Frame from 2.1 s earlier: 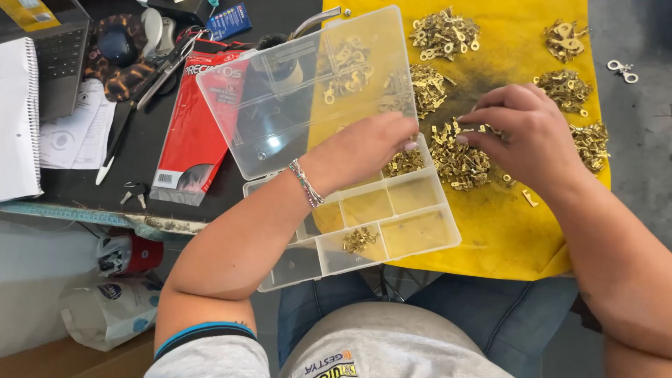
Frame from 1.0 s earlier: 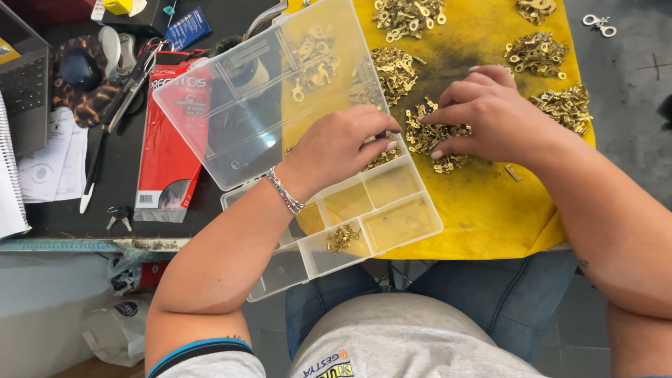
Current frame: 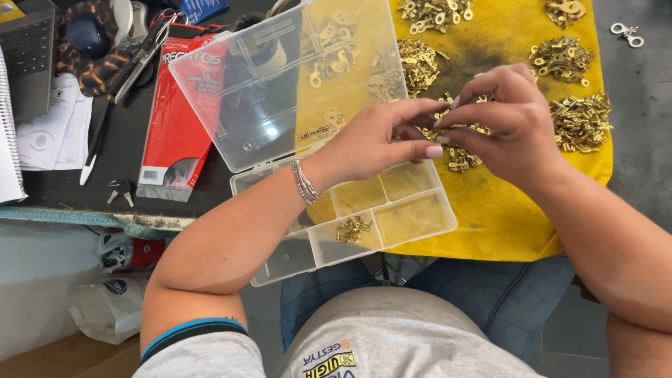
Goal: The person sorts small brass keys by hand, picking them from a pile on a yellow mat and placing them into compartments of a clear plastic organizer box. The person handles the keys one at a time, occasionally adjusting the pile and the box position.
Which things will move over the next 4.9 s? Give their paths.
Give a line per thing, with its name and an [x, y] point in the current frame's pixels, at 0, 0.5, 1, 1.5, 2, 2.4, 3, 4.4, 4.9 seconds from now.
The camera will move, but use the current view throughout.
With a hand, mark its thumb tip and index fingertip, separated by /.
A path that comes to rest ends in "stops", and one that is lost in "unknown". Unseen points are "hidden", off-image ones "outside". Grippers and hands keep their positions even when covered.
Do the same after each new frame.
small brass key: [436, 127] [411, 121] hidden hidden hidden hidden hidden hidden hidden
small brass key: hidden hidden hidden hidden hidden [451, 129] [459, 113] hidden hidden
left hand: [441, 152]/[449, 105] [407, 125]/[419, 119] [414, 142]/[423, 123] [415, 125]/[422, 118] [416, 130]/[425, 122] [415, 131]/[423, 123] [427, 139]/[441, 93] [406, 146]/[415, 130] [416, 133]/[427, 118]
right hand: [439, 130]/[442, 118] [441, 125]/[441, 103] [430, 154]/[432, 141] [458, 145]/[459, 107] [461, 136]/[455, 122] [456, 136]/[455, 124] [465, 112]/[466, 104] [467, 140]/[465, 101] [462, 128]/[466, 114]

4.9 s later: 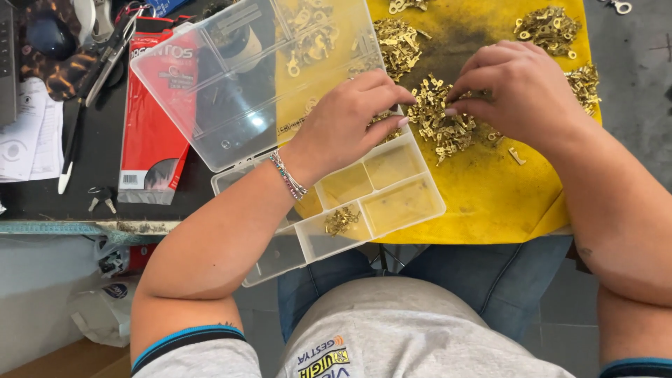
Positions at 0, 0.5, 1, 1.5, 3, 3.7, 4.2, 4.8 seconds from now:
small brass key: [446, 106] [420, 125] [406, 111] hidden hidden hidden hidden hidden
small brass key: hidden hidden hidden hidden hidden hidden [459, 100] [444, 93]
left hand: [401, 120]/[411, 103] [420, 138]/[432, 126] [408, 118]/[403, 116] [400, 121]/[391, 114] [386, 99]/[412, 97] [396, 116]/[411, 104] [398, 113]/[413, 99] [412, 99]/[425, 83]
right hand: [450, 111]/[453, 96] [424, 126]/[421, 117] [435, 105]/[439, 98] [442, 116]/[439, 105] [453, 88]/[451, 65] [461, 116]/[460, 96] [463, 105]/[462, 92] [447, 98]/[451, 88]

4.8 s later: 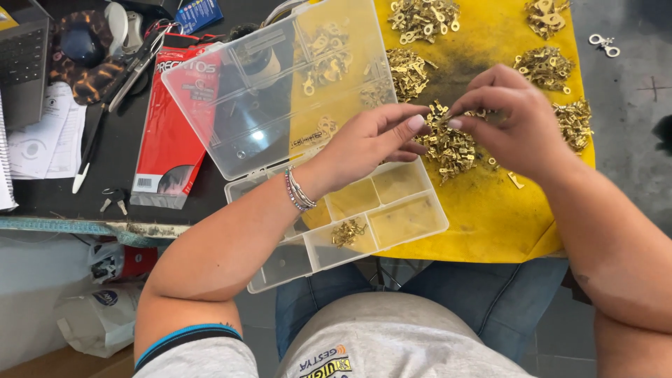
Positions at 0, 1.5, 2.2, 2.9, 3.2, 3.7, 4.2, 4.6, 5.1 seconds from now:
small brass key: hidden [443, 129] [421, 143] hidden hidden hidden hidden hidden hidden
small brass key: hidden hidden hidden hidden hidden [440, 124] [418, 133] [408, 124] hidden
left hand: [419, 123]/[431, 109] [414, 132]/[420, 115] [424, 135]/[446, 136] [405, 150]/[410, 143] [412, 143]/[419, 133] [419, 141]/[427, 119] [427, 150]/[431, 119] [403, 126]/[416, 121] [398, 143]/[404, 131]
right hand: [450, 124]/[454, 115] [446, 131]/[447, 121] [430, 138]/[423, 133] [435, 143]/[439, 120] [437, 134]/[442, 124] [442, 126]/[447, 114] [425, 125]/[431, 128] [444, 119]/[440, 112] [447, 137]/[450, 118]

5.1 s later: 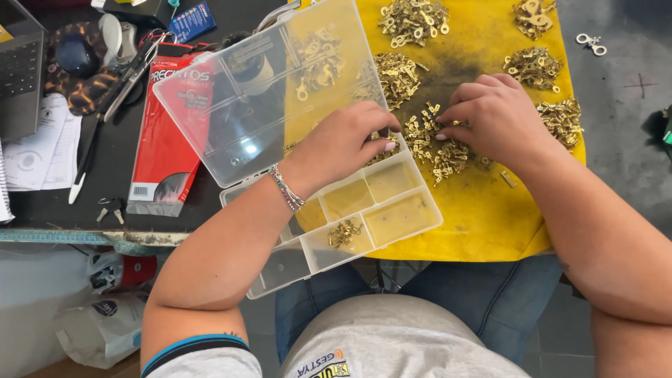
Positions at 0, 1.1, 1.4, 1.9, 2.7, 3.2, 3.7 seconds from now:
right hand: [441, 137]/[443, 119] [442, 126]/[438, 106] [478, 142]/[484, 134] [481, 127]/[470, 108] [489, 118]/[463, 111] [475, 126]/[456, 118] [465, 139]/[464, 116]

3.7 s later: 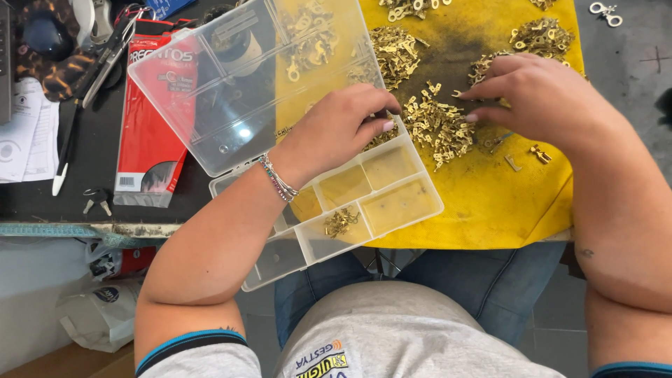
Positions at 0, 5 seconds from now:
right hand: [469, 121]/[469, 95] outside

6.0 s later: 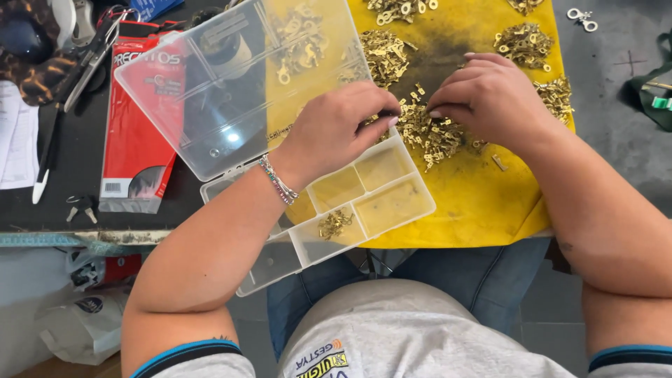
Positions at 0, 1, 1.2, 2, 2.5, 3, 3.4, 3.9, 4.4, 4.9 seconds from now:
small brass key: hidden hidden hidden hidden [421, 110] [396, 117] hidden hidden hidden hidden
left hand: [392, 121]/[396, 114] [383, 113]/[390, 102] [384, 124]/[384, 112] [390, 119]/[389, 111] [397, 126]/[402, 116] [407, 132]/[411, 106] [366, 120]/[387, 117] [378, 136]/[381, 133] [383, 135]/[385, 127] [398, 117]/[405, 90]
right hand: [432, 113]/[432, 107] [417, 105]/[407, 97] [432, 110]/[426, 81] [422, 122]/[420, 97] [422, 110]/[426, 98] [405, 118]/[405, 118] [435, 113]/[427, 90] [421, 123]/[425, 104] [410, 123]/[413, 110] [413, 109]/[416, 98]

